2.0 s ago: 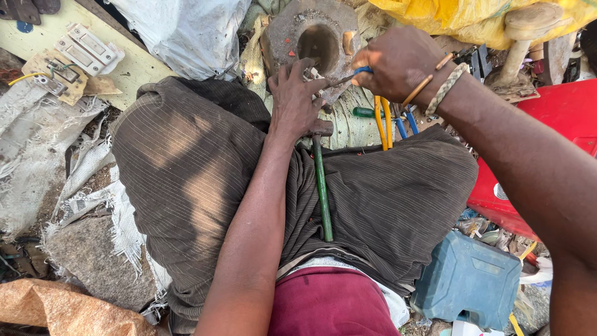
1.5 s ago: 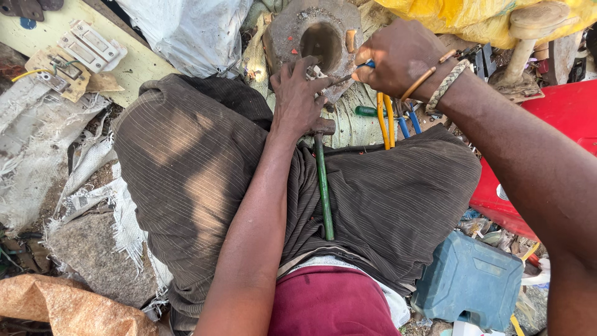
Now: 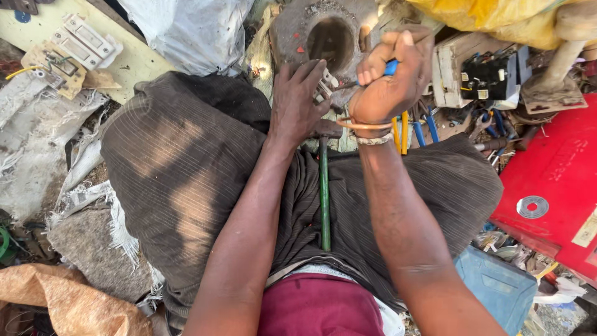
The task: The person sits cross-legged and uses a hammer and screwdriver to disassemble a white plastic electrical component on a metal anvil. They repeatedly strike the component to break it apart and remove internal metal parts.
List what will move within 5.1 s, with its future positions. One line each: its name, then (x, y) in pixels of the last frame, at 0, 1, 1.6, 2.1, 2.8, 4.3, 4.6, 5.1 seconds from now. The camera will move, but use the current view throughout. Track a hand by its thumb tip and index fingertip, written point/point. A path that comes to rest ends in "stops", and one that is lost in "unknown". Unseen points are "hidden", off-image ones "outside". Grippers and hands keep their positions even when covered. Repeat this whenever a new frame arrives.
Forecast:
blue-handled screwdriver: (381, 72) (384, 76) (363, 85) (383, 66) (384, 61) (390, 74) (391, 74) (380, 73)
small white electrical component with metal terminals: (325, 87) (323, 91) (325, 88) (333, 66) (335, 71) (331, 73) (328, 72) (336, 78)
left hand: (325, 104)/(320, 62) (323, 106)/(324, 63) (324, 103)/(331, 75) (333, 89)/(336, 72) (335, 85)/(337, 71) (334, 95)/(346, 74) (335, 95)/(341, 68) (334, 94)/(337, 54)
right hand: (412, 41)/(392, 46) (372, 87)/(400, 54) (372, 85)/(401, 89) (355, 78)/(372, 66) (368, 73)/(375, 53) (383, 75)/(416, 50) (377, 64)/(404, 53) (372, 83)/(383, 66)

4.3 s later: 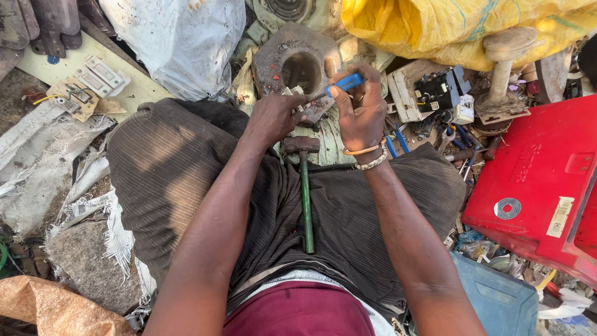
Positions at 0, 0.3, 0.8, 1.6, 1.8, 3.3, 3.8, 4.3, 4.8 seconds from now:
blue-handled screwdriver: (336, 88) (335, 86) (326, 87) (328, 78) (328, 81) (409, 137) (404, 134) (399, 132) (385, 126)
left hand: (302, 116)/(310, 98) (303, 116)/(306, 94) (302, 116)/(301, 83) (307, 111)/(299, 89) (304, 109)/(299, 90) (288, 77)/(290, 84) outside (240, 106)/(219, 75) (305, 124)/(295, 84)
right hand: (331, 89)/(352, 67) (322, 80)/(341, 69) (321, 95)/(328, 81) (314, 87)/(324, 67) (307, 87)/(321, 72) (385, 138)/(398, 124) (381, 140)/(392, 126) (396, 130)/(385, 128) (381, 126)/(416, 106)

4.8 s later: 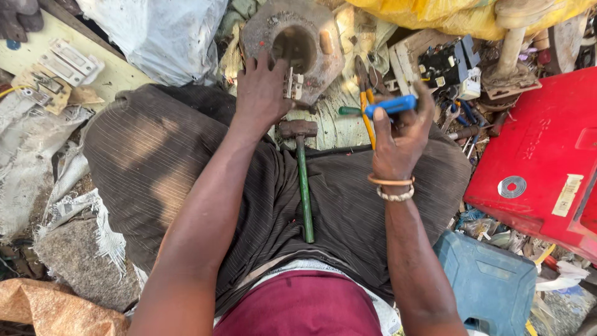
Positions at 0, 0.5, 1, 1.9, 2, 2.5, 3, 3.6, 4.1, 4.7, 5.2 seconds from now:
blue-handled screwdriver: (381, 108) (331, 68) (331, 64) (326, 70) (321, 66) (341, 66) (342, 63) (312, 50) (323, 56) (358, 89) (370, 105)
left hand: (298, 108)/(284, 64) (292, 101)/(303, 72) (295, 101)/(304, 79) (288, 102)/(302, 75) (287, 99)/(301, 77) (298, 88)/(301, 70) (297, 80)/(299, 71) (303, 79)/(307, 62) (298, 83)/(303, 69) (296, 84)/(296, 76) (287, 74)/(288, 64)
right hand: (376, 109)/(414, 85) (330, 72)/(355, 43) (329, 67)/(353, 38) (326, 71)/(343, 57) (328, 75)/(333, 67) (327, 73)/(334, 49) (332, 42)/(358, 17) (303, 66)/(318, 49) (303, 70)/(315, 47) (337, 98)/(348, 80) (346, 114)/(354, 103)

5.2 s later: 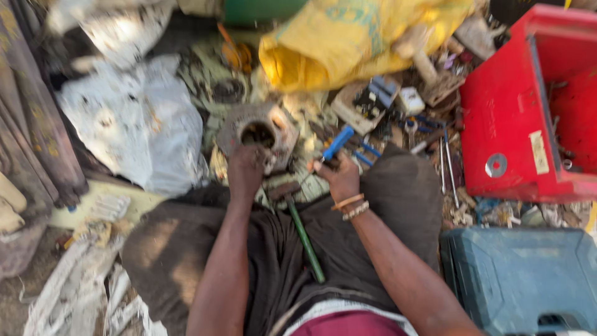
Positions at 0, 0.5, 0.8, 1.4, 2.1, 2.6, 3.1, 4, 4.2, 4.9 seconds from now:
blue-handled screwdriver: (332, 150) (325, 156) (327, 157) (328, 166) (269, 256) (305, 190) (333, 156) (318, 165) (316, 170) (307, 179)
left hand: (261, 155)/(259, 148) (241, 147)/(249, 137) (231, 149)/(245, 140) (180, 248)/(191, 226) (212, 267)/(226, 244) outside (235, 155)/(226, 147) (263, 167)/(261, 159) (287, 177)/(285, 168) outside
right hand: (316, 165)/(320, 154) (316, 167)/(315, 157) (318, 167)/(317, 157) (312, 178)/(314, 171) (256, 261)/(255, 254) (285, 197)/(284, 198) (315, 164)/(318, 163) (303, 173)/(304, 170) (298, 180)/(302, 177) (287, 186)/(293, 183)

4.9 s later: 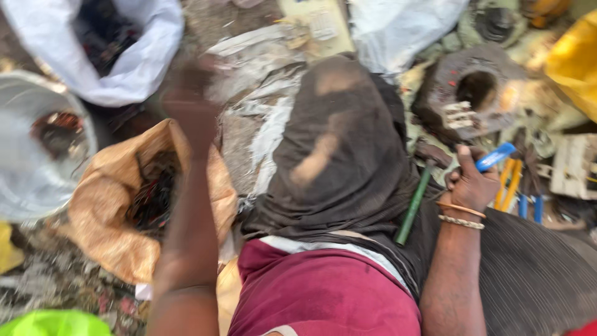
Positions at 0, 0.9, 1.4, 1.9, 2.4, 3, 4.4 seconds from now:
blue-handled screwdriver: (489, 161) (578, 197) (523, 112) (509, 107) (503, 106) (499, 97) (511, 119)
small white electrical component with metal terminals: (460, 116) (460, 131) (454, 137) (457, 142) (458, 140) (455, 143) (462, 138)
left hand: (195, 77)/(180, 68) (466, 145)/(481, 107) (452, 141)/(474, 111) (452, 135)/(470, 120) (451, 140)/(469, 114) (447, 135)/(472, 113) (449, 126)/(463, 121)
right hand: (465, 148)/(471, 152) (583, 192)/outside (523, 116)/(567, 105) (508, 111)/(546, 98) (523, 101)/(529, 97) (532, 60)/(519, 82) (481, 118)/(504, 110)

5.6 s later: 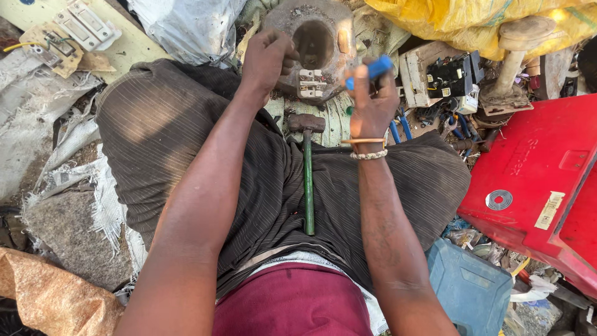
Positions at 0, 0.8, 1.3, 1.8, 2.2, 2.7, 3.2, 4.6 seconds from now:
blue-handled screwdriver: (362, 77) (340, 49) (337, 47) (336, 47) (333, 56) (319, 64) (333, 60) (334, 49)
left hand: (292, 47)/(292, 50) (315, 67)/(312, 59) (315, 68)/(311, 62) (314, 68)/(310, 63) (305, 101)/(302, 67) (300, 100)/(306, 66) (298, 95)/(304, 60) (306, 71)/(295, 59)
right hand: (360, 68)/(367, 59) (345, 52)/(370, 23) (342, 53)/(360, 26) (343, 53)/(358, 25) (334, 49)/(356, 50) (325, 58)/(337, 54) (332, 51)/(354, 59) (312, 58)/(325, 40)

